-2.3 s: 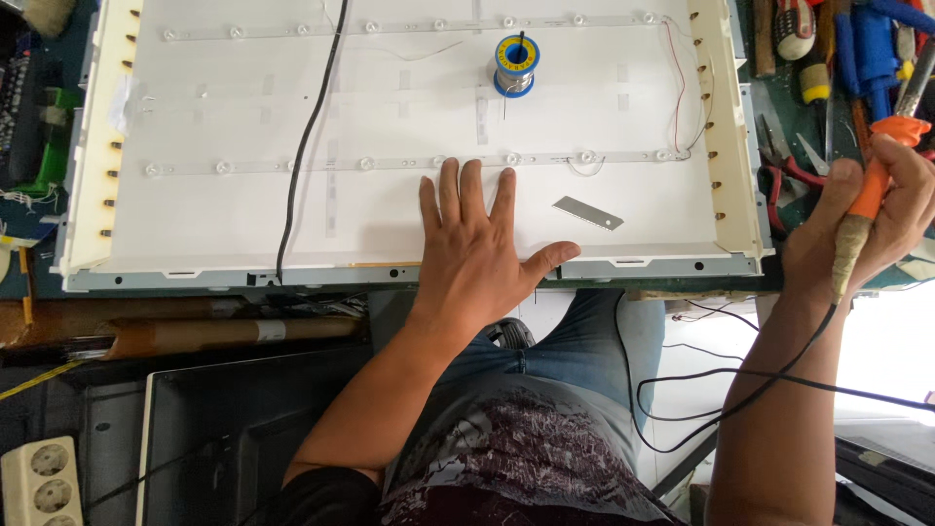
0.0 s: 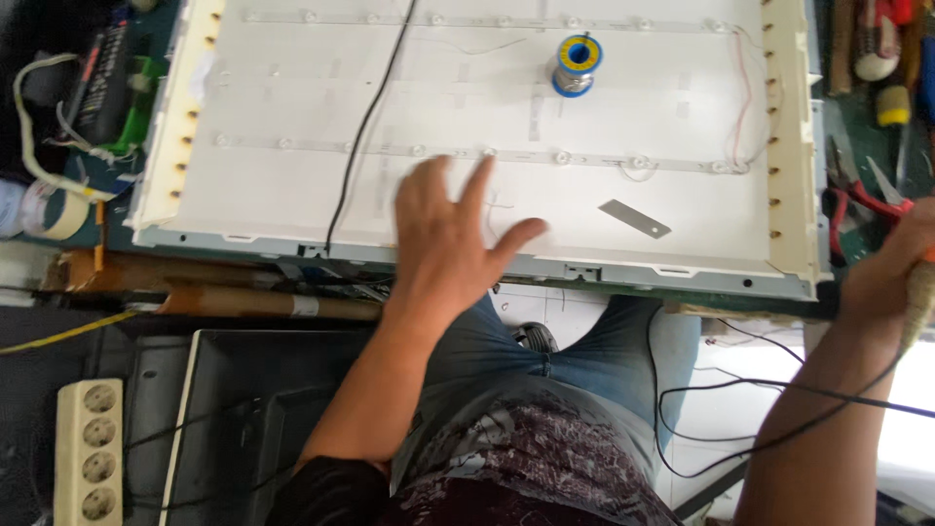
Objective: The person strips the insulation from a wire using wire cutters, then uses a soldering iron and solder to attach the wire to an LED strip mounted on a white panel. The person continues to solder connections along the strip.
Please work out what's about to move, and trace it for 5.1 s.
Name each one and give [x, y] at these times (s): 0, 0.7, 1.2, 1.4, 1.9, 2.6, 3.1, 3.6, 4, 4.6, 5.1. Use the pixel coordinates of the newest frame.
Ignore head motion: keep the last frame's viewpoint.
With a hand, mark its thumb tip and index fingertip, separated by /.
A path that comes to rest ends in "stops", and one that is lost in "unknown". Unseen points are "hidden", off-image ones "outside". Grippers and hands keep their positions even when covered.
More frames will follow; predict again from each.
orange-handled soldering iron: hidden outside outside outside outside outside outside [793, 156] [677, 152] [632, 156] outside

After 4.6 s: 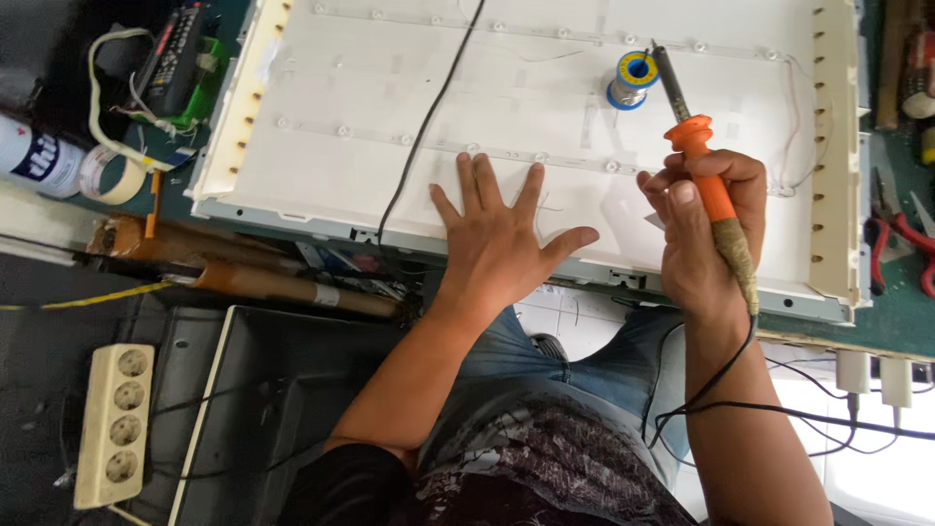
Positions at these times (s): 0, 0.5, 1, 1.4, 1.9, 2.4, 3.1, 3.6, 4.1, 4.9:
orange-handled soldering iron: [704, 172] outside outside outside [855, 174] outside outside outside outside hidden
left hand: [591, 237]/[536, 161] [597, 235]/[543, 163] [590, 236]/[543, 163] [590, 236]/[542, 164] [592, 237]/[540, 163] [595, 239]/[541, 163] [595, 238]/[541, 164] [592, 239]/[540, 166] [613, 246]/[559, 174] [696, 272]/[625, 180]
right hand: [683, 185]/[701, 170] outside outside outside [836, 184]/[846, 162] outside outside outside outside unknown

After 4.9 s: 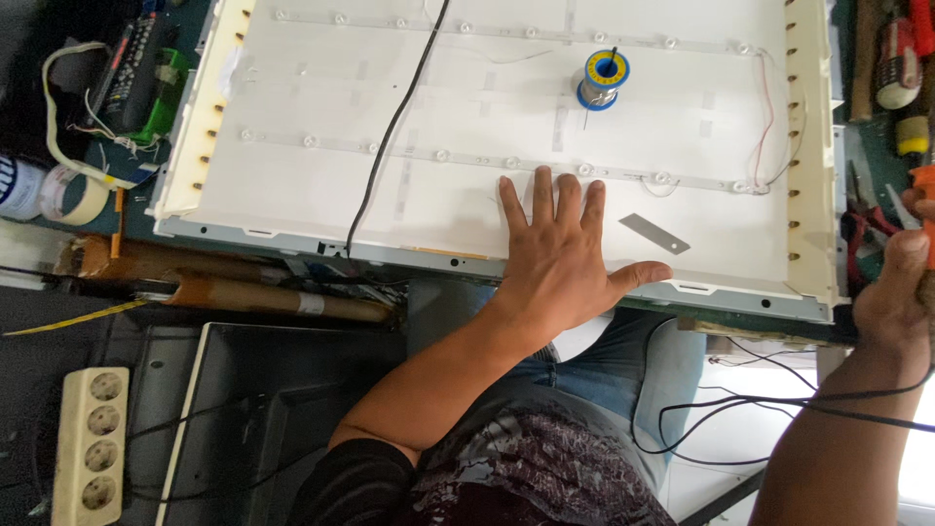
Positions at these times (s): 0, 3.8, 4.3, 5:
left hand: [666, 272]/[594, 180] [306, 178]/[315, 130] [390, 175]/[401, 123] [501, 198]/[517, 165]

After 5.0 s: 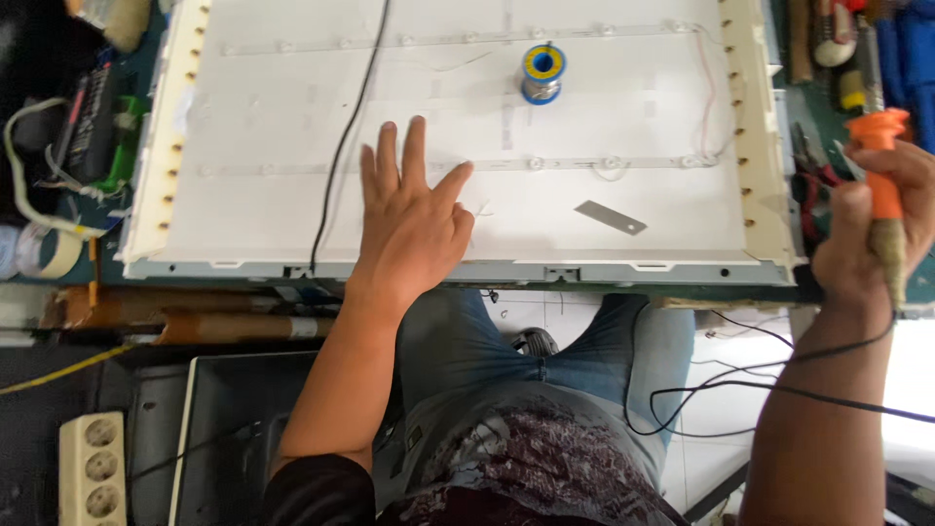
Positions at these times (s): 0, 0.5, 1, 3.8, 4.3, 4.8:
orange-handled soldering iron: [881, 172] [887, 170] [896, 178] hidden hidden [893, 263]
left hand: [454, 204]/[466, 170] [562, 205]/[578, 153] [602, 208]/[612, 160] [497, 234]/[448, 177] [499, 236]/[460, 181] [502, 232]/[463, 176]

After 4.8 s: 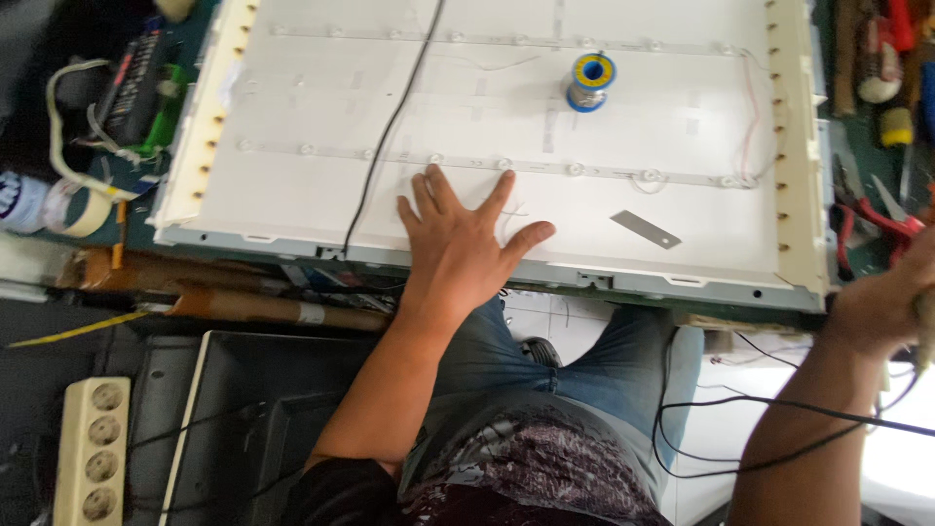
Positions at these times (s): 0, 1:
orange-handled soldering iron: [928, 300] outside
right hand: outside/[907, 252] outside

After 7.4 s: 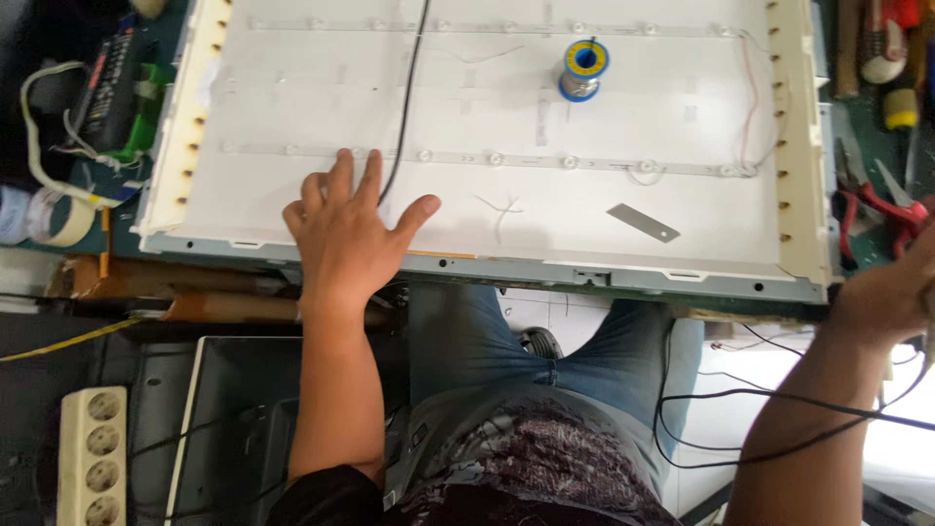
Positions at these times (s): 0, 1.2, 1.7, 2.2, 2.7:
orange-handled soldering iron: hidden outside outside outside [849, 280]
right hand: outside/[923, 207] outside outside outside [847, 250]/[844, 254]

